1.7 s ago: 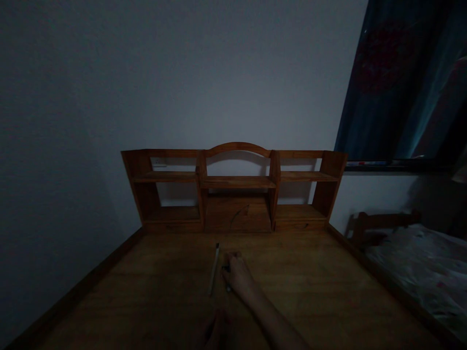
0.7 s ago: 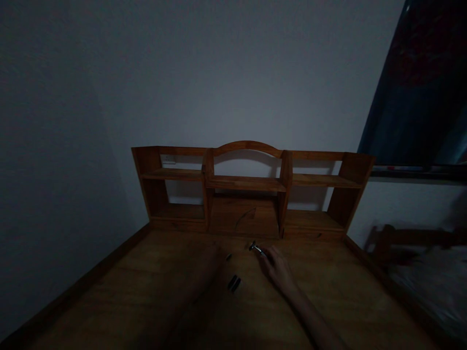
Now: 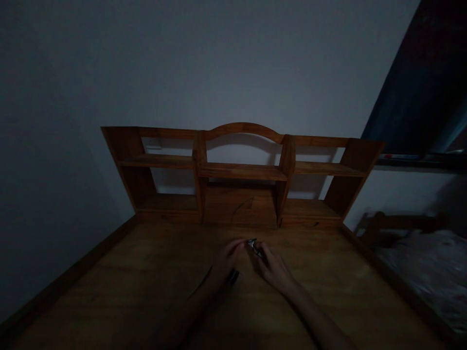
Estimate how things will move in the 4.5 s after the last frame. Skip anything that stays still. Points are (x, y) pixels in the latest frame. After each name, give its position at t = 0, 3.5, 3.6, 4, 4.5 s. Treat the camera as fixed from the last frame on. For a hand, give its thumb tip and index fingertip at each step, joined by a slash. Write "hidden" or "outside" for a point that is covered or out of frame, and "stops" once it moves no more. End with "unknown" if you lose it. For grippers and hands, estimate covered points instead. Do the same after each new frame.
dark razor cartridge: (251, 241) (244, 254) (244, 253) (237, 247) (238, 256)
right hand: (258, 258)/(253, 251) (253, 255)/(257, 267) (255, 253)/(257, 265) (263, 246)/(263, 259) (265, 245)/(264, 257)

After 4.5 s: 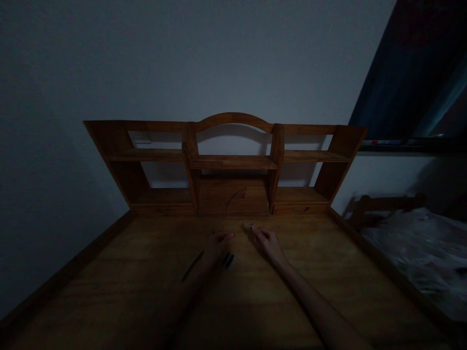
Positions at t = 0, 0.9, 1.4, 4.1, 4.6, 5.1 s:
pale toothbrush: (192, 266) (192, 266) (192, 266) (231, 226) (224, 224) (225, 226)
dark razor cartridge: (232, 242) (234, 256) (235, 258) (229, 249) stops
left hand: (232, 235)/(233, 235) (233, 258)/(233, 258) (235, 259)/(236, 259) (226, 234)/(231, 230) (221, 231)/(224, 230) (227, 231)/(229, 234)

